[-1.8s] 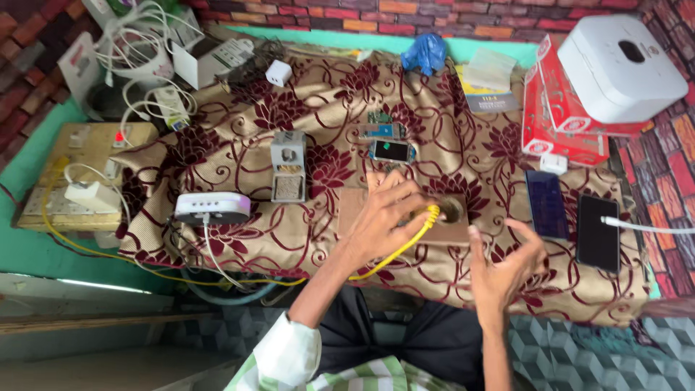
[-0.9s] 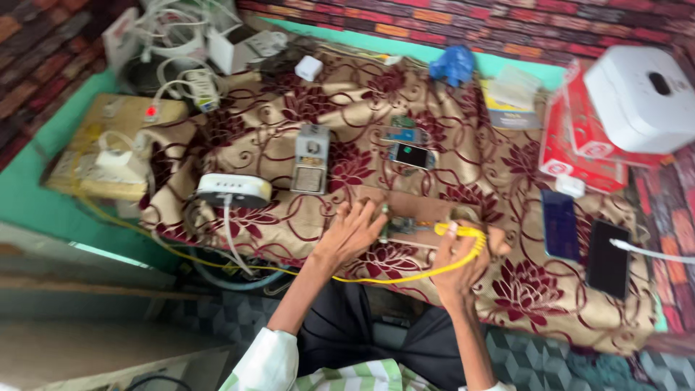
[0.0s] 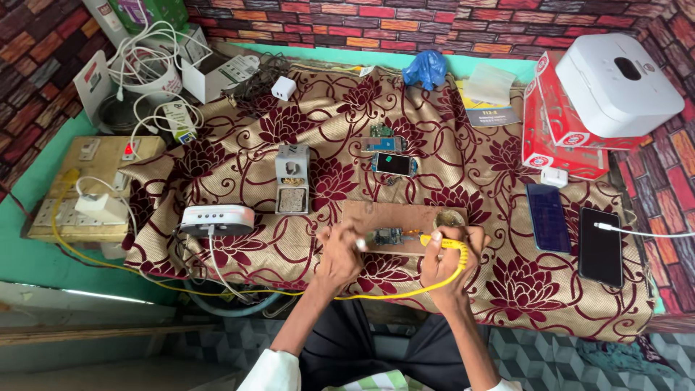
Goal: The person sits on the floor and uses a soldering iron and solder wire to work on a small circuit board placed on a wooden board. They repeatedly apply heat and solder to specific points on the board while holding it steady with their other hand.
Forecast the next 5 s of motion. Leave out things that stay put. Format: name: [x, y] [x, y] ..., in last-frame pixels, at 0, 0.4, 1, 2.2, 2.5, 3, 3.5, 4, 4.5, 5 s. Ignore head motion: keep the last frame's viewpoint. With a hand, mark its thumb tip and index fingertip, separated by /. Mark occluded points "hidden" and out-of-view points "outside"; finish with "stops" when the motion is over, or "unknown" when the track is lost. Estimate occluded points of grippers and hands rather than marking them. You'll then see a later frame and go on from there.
yellow soldering iron: [437, 241] [440, 250] [454, 253] [462, 259] [465, 259] [466, 261] [469, 263] [469, 263] [462, 237] [425, 222]
green-handled tool with white cap: [362, 242] [352, 223] [352, 220] [347, 229] [343, 226] [345, 230] [351, 232] stops
left hand: [353, 242]/[365, 237] [345, 224]/[352, 216] [354, 230]/[358, 208] [347, 237]/[345, 210] [345, 234]/[340, 207] [348, 229]/[342, 214] [351, 241]/[350, 212] [353, 243]/[352, 215] [351, 244]/[343, 207] [354, 248]/[346, 210]
right hand: [436, 233]/[435, 236] [444, 239]/[439, 243] [476, 243]/[464, 251] [487, 259]/[477, 262] [489, 258]/[479, 262] [498, 262]/[481, 261] [497, 264]/[483, 264] [494, 263]/[483, 266] [483, 226]/[475, 235] [424, 215]/[432, 216]

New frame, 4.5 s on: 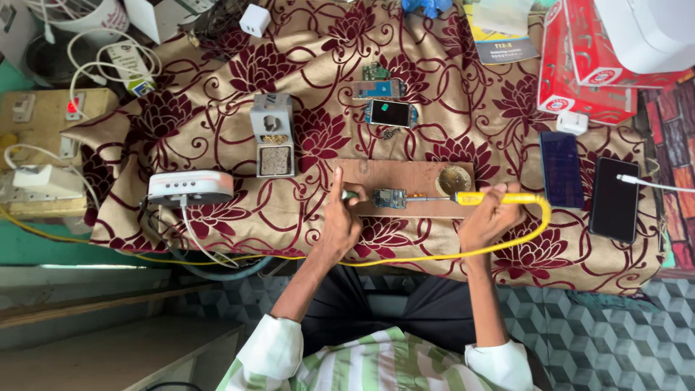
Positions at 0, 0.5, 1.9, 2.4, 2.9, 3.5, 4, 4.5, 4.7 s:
yellow soldering iron: [474, 199] [436, 188] [465, 248] [469, 246] [457, 255] [454, 233] [455, 233] [433, 249] [427, 256]
green-handled tool with white cap: [349, 195] [349, 196] [352, 199] [358, 200] [372, 209] [351, 193] [358, 185] [367, 192] [373, 192]
left hand: [348, 207]/[338, 167] [351, 210]/[341, 170] [351, 211]/[342, 176] [358, 210]/[352, 175] [366, 215]/[369, 189] [355, 191]/[341, 167] [361, 185]/[353, 157] [368, 196]/[363, 166] [372, 205]/[368, 167]
right hand: [499, 186]/[489, 196] [434, 179]/[444, 180] [477, 261]/[477, 250] [477, 257]/[479, 244] [465, 261]/[468, 251] [461, 239]/[463, 229] [464, 242]/[461, 228] [435, 266]/[434, 248] [423, 275]/[424, 257]

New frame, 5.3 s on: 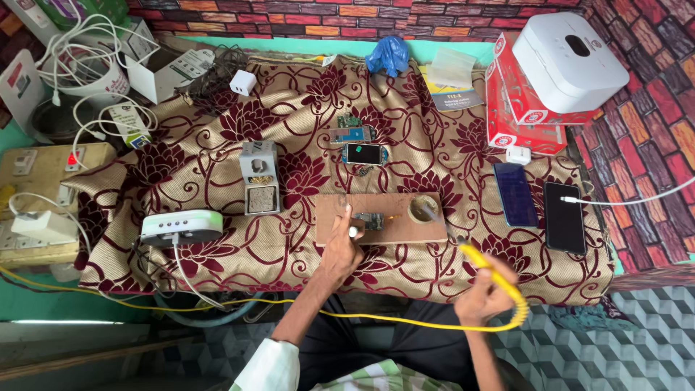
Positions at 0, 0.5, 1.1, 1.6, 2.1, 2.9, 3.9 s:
yellow soldering iron: [476, 257] [472, 271] [447, 267] [435, 271] [477, 257] [461, 238] [457, 256]
left hand: [351, 238]/[349, 206] [338, 250]/[357, 235] [398, 289]/[429, 274] [433, 331]/[444, 313] [379, 284]/[393, 271] [352, 257]/[367, 243] [344, 242]/[356, 229]
right hand: [487, 267]/[491, 254] [482, 282]/[487, 270] [452, 278]/[458, 267] [425, 287]/[441, 276] [488, 264]/[490, 255] [466, 237]/[466, 232] [480, 257]/[465, 256]

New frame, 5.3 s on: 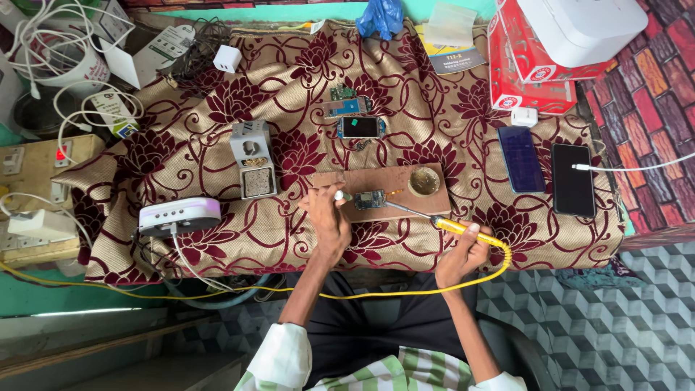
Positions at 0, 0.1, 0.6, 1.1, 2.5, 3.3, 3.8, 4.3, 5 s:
yellow soldering iron: [452, 227] [451, 225] [453, 224] [444, 226] [402, 189] [408, 188] [415, 202] [448, 222] [456, 218]
green-handled tool with white cap: [344, 197] [345, 197] [343, 196] [349, 202] [355, 205] [347, 197] [351, 200] [356, 202] [357, 207]
left hand: [337, 194]/[343, 183] [337, 196]/[343, 184] [336, 198]/[342, 186] [341, 207]/[349, 192] [350, 216]/[356, 191] [345, 199]/[349, 183] [352, 204]/[356, 189] [352, 208]/[358, 193] [352, 209]/[360, 201]
right hand: [475, 226]/[459, 227] [475, 226]/[461, 226] [476, 224]/[461, 224] [464, 224]/[454, 224] [399, 183]/[403, 180] [407, 190]/[402, 181] [412, 203]/[418, 197] [466, 220]/[458, 221] [478, 216]/[467, 218]

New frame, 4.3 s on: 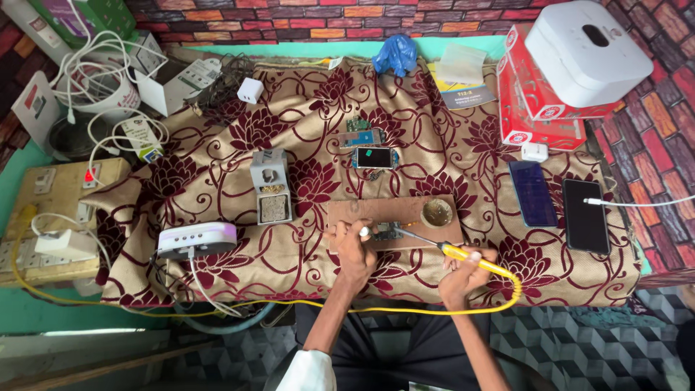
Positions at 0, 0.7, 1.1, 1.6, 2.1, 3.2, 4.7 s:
yellow soldering iron: [457, 253] [464, 249] [459, 247] [447, 234] [441, 228] [429, 216] [467, 237]
right hand: [475, 252]/[467, 252] [486, 247]/[475, 249] [479, 242]/[470, 246] [455, 226]/[455, 233] [446, 220]/[447, 225] [424, 219]/[430, 218] [475, 228]/[474, 236]

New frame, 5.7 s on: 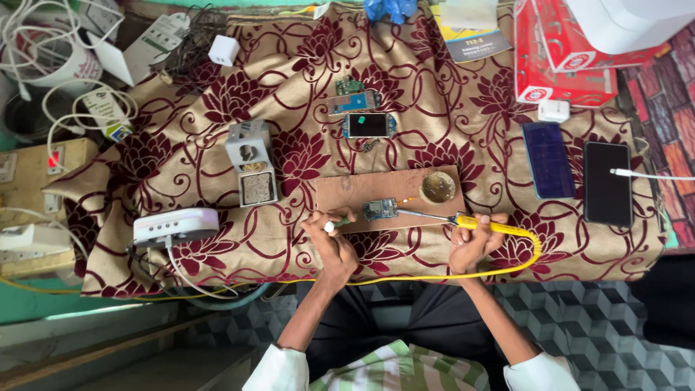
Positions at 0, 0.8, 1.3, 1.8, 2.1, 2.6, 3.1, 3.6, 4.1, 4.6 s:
yellow soldering iron: [470, 223] [440, 201] [422, 189] [401, 193] [388, 188] [385, 189] [377, 182] [373, 182] [381, 180] [404, 229]
green-handled tool with white cap: [337, 224] [338, 218] [350, 211] stops
left hand: [333, 229]/[338, 219] [335, 215]/[343, 212] [340, 245]/[352, 228] [427, 212]/[432, 180] [406, 194]/[413, 191] [403, 190]/[396, 197] [392, 186]/[387, 194] [393, 188]/[386, 197] [398, 187]/[397, 196] [413, 242]/[417, 228]
right hand: [485, 216]/[484, 221] [427, 195]/[444, 214] [401, 196]/[421, 171] [403, 194]/[419, 177] [419, 284]/[455, 203] [625, 360]/outside [644, 340]/outside [616, 318]/outside [527, 312]/[585, 262] [420, 269]/[457, 223]

